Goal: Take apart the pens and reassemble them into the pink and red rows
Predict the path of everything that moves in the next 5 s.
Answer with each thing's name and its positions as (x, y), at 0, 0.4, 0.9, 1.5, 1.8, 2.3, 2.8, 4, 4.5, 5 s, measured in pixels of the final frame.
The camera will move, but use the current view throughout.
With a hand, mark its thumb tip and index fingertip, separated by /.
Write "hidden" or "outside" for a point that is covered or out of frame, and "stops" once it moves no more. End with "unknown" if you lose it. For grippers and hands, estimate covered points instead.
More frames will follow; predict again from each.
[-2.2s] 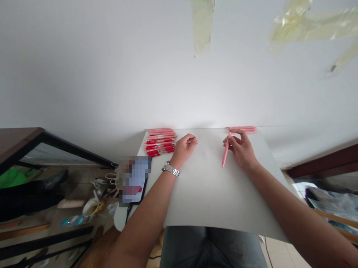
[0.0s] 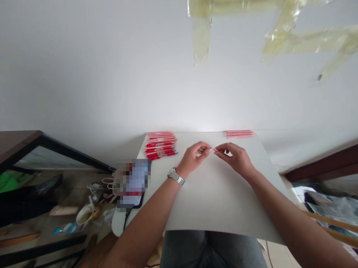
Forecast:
pink pen: (219, 151) (216, 149) (223, 143) (237, 138) (235, 138) (235, 139) (235, 139) (236, 138) (239, 136) (239, 136)
left hand: (211, 151)/(211, 150) (209, 149)/(208, 149) (205, 147)/(206, 146) stops
right hand: (216, 152)/(217, 151) (215, 152)/(212, 147) (222, 144)/(219, 143) (238, 139)/(236, 138) (236, 139)/(235, 138) (236, 140)/(235, 139) (236, 139)/(236, 140) (234, 140)/(230, 133) (233, 140)/(231, 133) (227, 142)/(227, 144)

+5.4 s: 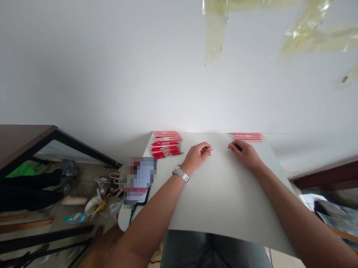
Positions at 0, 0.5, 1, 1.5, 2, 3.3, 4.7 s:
pink pen: (166, 132) (166, 132) (166, 132) (166, 132) (171, 132) (180, 139) (206, 146)
left hand: (212, 149)/(213, 152) (206, 143)/(208, 144) (169, 139)/(170, 138) (168, 140)/(168, 140) (168, 139)/(167, 140) (182, 139)/(179, 138) (208, 143)/(207, 142)
right hand: (230, 145)/(231, 149) (225, 151)/(227, 152) (225, 151)/(227, 153) (225, 151)/(227, 152) (225, 151)/(228, 152) (226, 150)/(228, 152) (227, 147)/(228, 150)

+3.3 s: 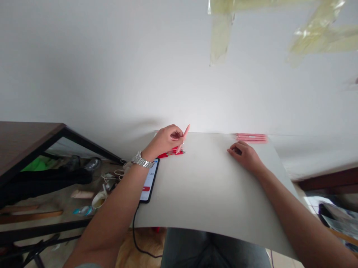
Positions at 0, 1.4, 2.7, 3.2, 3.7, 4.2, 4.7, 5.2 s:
pink pen: (183, 139) (209, 147) (217, 147) stops
left hand: (185, 139)/(182, 138) (211, 143)/(209, 143) (209, 141)/(213, 139) (212, 143)/(217, 142) (213, 144)/(218, 144) stops
right hand: (229, 150)/(231, 152) (230, 148)/(231, 150) (224, 152)/(224, 151) stops

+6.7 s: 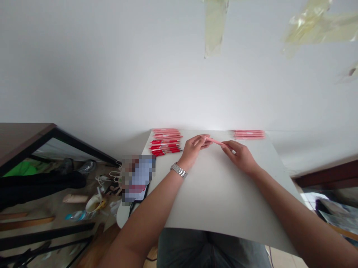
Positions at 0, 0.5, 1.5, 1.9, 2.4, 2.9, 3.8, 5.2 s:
left hand: (206, 137)/(210, 136) (206, 137)/(210, 137) (210, 139)/(216, 143) (206, 137)/(210, 137) (205, 136)/(209, 137) (204, 136)/(208, 137) (211, 141)/(214, 139) (211, 141)/(213, 140)

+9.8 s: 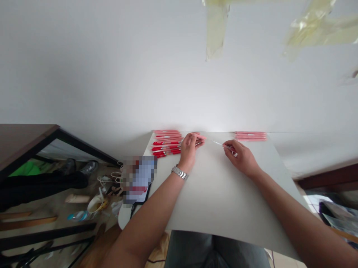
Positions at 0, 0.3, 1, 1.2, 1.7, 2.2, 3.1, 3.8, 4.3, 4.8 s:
pink pen: (200, 138) (196, 139) (197, 146) hidden hidden hidden hidden (200, 153) stops
left hand: (195, 134)/(199, 135) (193, 134)/(198, 140) (203, 143)/(202, 141) (203, 146)/(203, 144) (203, 147)/(202, 147) (204, 145)/(202, 143) (209, 144)/(210, 143) (203, 139)/(203, 140) stops

